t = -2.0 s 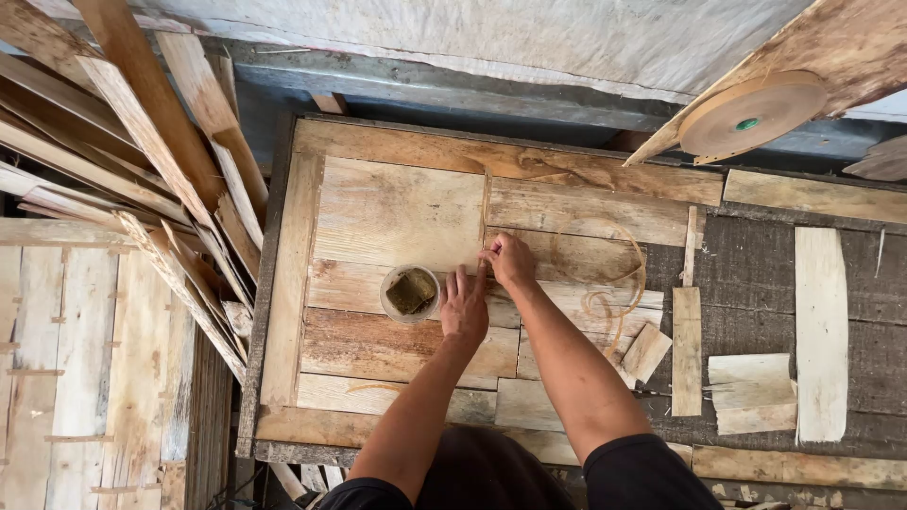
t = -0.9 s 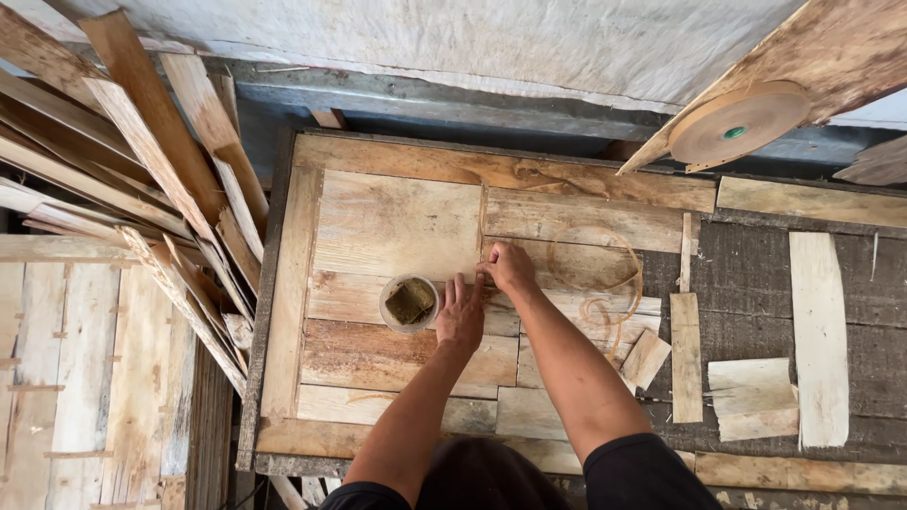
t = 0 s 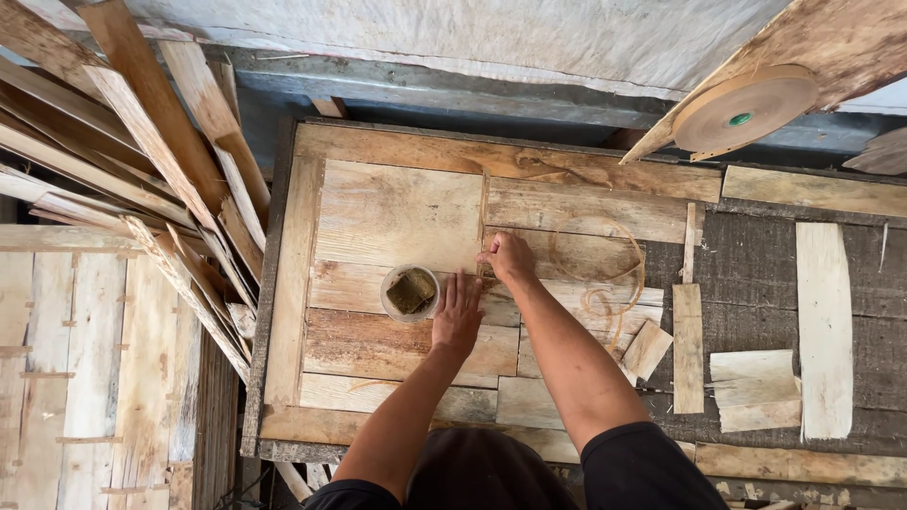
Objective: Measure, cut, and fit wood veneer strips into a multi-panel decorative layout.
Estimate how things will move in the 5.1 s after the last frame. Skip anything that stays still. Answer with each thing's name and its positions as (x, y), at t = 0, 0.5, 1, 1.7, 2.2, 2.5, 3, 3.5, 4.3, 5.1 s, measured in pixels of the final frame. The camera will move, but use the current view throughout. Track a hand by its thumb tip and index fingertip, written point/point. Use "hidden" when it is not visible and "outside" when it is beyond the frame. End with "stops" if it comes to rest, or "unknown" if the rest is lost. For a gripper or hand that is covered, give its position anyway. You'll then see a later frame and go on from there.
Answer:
left hand: (484, 312)/(479, 277) (484, 309)/(482, 291) (489, 312)/(476, 275) (490, 313)/(477, 274) (490, 313)/(477, 273) (490, 312)/(476, 272) (489, 311)/(476, 273) (483, 318)/(478, 283) (483, 321)/(479, 287) (463, 357)/(462, 318)
right hand: (475, 258)/(495, 256) (475, 257)/(496, 255) (473, 257)/(494, 253) (476, 267)/(497, 249) (476, 267)/(497, 251) (474, 266)/(496, 249) (474, 256)/(496, 247) (480, 234)/(496, 239) (481, 285)/(494, 251) (456, 311)/(467, 278)

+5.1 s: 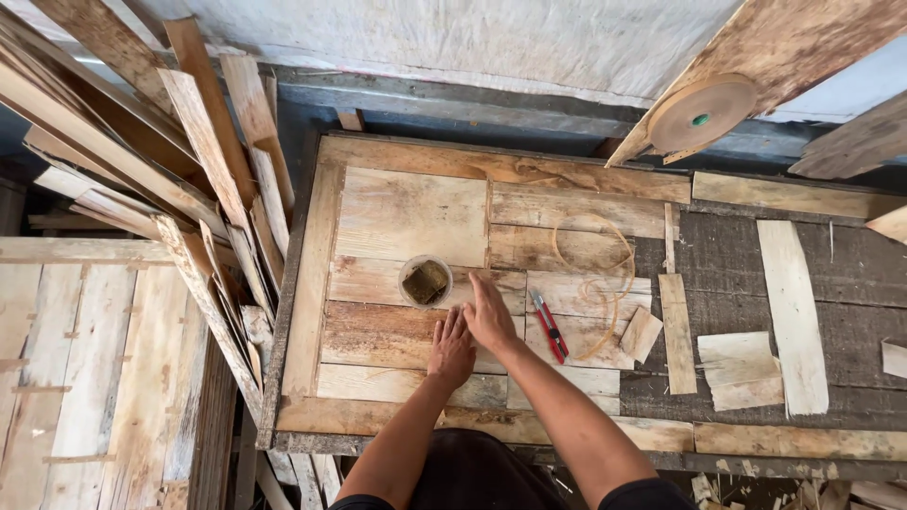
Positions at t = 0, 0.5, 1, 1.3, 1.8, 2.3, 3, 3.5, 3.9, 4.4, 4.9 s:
clear plastic cup with sponge: (425, 280) (431, 294) (513, 291) stops
red utility knife: (548, 327) (548, 327) (537, 311) (552, 322) stops
short strip of brown paper tape: (383, 373) (383, 373) (383, 373) (383, 373) (383, 373) (383, 373) (445, 358) (427, 362) (503, 324) (459, 299) (447, 317)
left hand: (472, 349)/(470, 313) (471, 352)/(468, 321) (510, 358)/(509, 338) (544, 359)/(529, 363) (583, 350)/(576, 343) (602, 341)/(596, 333) (460, 348)/(445, 364) (436, 359)/(430, 362) (487, 349)/(488, 350) (453, 318)/(456, 322) (435, 341)/(435, 337)
right hand: (466, 301)/(475, 270) (446, 317)/(453, 301) (536, 322)/(541, 302) (596, 324)/(611, 323) (629, 312)/(631, 294) (633, 303)/(630, 288) (525, 334)/(528, 333) (504, 333)/(508, 325) (493, 337)/(490, 334) (521, 308)/(522, 301) (508, 333)/(514, 330)

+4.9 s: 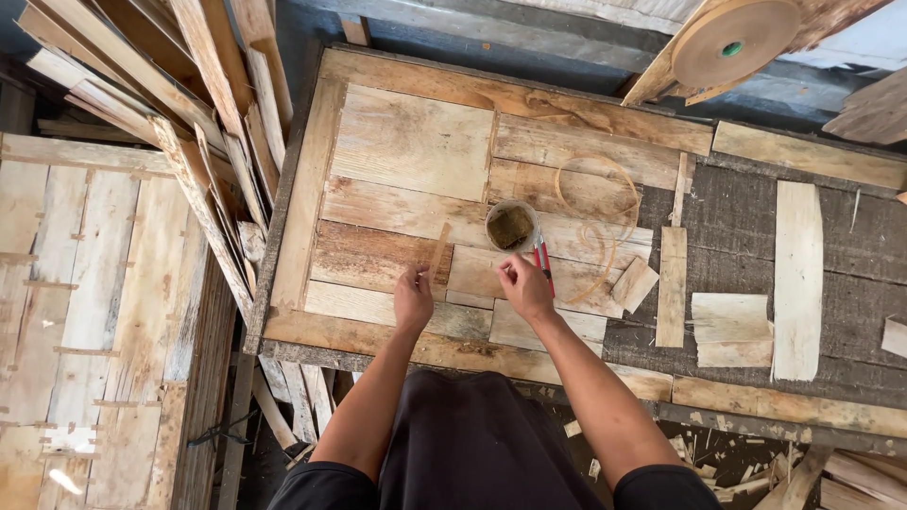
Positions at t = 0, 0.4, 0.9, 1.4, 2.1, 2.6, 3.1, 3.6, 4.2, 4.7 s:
short strip of brown paper tape: (439, 252) (439, 255) (437, 253) (436, 253) (436, 254) (439, 255) (440, 254) (423, 249) stops
left hand: (424, 273)/(425, 270) (454, 310)/(452, 297) (451, 311)/(451, 297) (450, 311)/(450, 291) (450, 311)/(450, 294) (449, 313)/(450, 296) (451, 314)/(450, 298) (436, 302)/(439, 290) (431, 311)/(443, 287) (431, 277)/(432, 275)
right hand: (497, 270)/(504, 268) (491, 304)/(493, 294) (487, 310)/(488, 298) (480, 317)/(477, 297) (484, 305)/(479, 296) (484, 277)/(484, 259) (481, 287)/(482, 267) stops

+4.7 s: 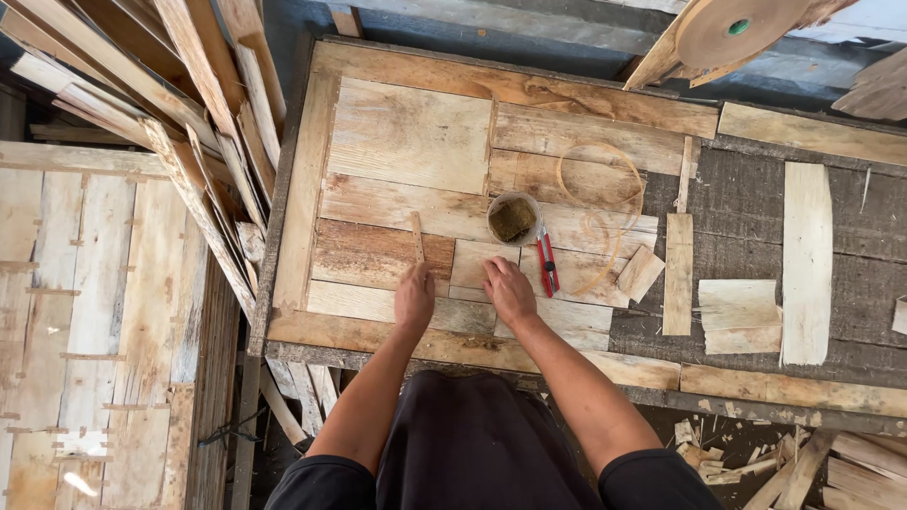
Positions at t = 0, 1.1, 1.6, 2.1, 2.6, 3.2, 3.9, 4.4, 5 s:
clear plastic cup with sponge: (513, 220) (513, 220) (513, 220) (513, 220) (513, 220) (513, 220) (555, 226) (564, 230) (564, 230)
short strip of brown paper tape: (418, 242) (419, 238) (419, 239) (419, 236) (419, 237) (429, 227) (505, 277) (569, 261) (573, 234)
left hand: (433, 272)/(434, 271) (444, 296)/(428, 263) (443, 296)/(429, 264) (443, 297)/(429, 263) (436, 284)/(421, 264) (431, 269)/(431, 263) (497, 280)/(497, 278) (551, 278)/(549, 276) (561, 270)/(560, 268)
right hand: (484, 285)/(486, 261) (475, 307)/(486, 260) (476, 311)/(481, 264) (481, 296)/(480, 271) (498, 279)/(492, 267) (506, 271)/(510, 269) (570, 237)/(583, 239) (582, 251)/(580, 250) (576, 250)/(589, 236)

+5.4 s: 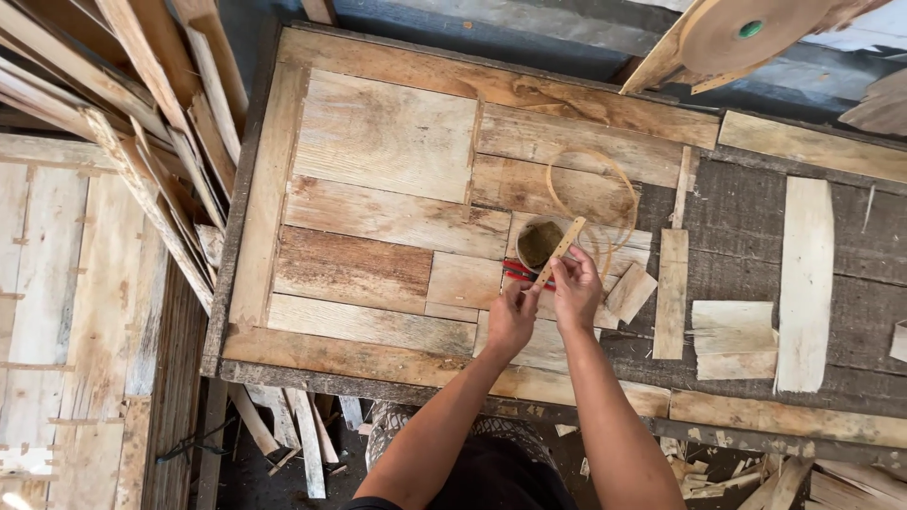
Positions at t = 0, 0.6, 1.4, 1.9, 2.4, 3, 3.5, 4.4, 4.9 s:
short strip of brown paper tape: (558, 254) (549, 253) (541, 247) (548, 235) (553, 236) (505, 283) (499, 286) (479, 299) (444, 307)
left hand: (539, 287)/(534, 289) (534, 276)/(533, 276) (527, 271)/(521, 290) (526, 265)/(516, 280) (523, 271)/(514, 286) (482, 308)/(471, 326) (462, 315)/(450, 334) (455, 341)/(457, 346) (431, 356)/(434, 362)
right hand: (555, 259)/(567, 247) (575, 253)/(567, 266) (552, 250)/(568, 251) (523, 258)/(574, 239) (522, 258)/(570, 242) (531, 251)/(570, 242) (563, 247)/(569, 249) (506, 254)/(509, 256) (449, 258)/(454, 258)

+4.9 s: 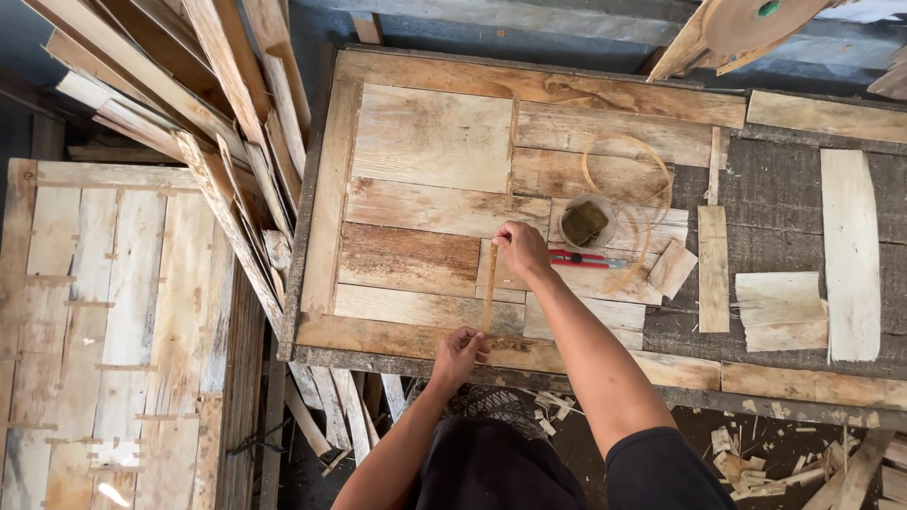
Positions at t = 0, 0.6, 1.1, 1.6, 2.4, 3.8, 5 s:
left hand: (479, 334)/(482, 340) (476, 327)/(479, 339) (476, 328)/(476, 339) (472, 317)/(467, 336) (466, 286)/(471, 248) (460, 283)/(468, 241) (458, 283)/(467, 244)

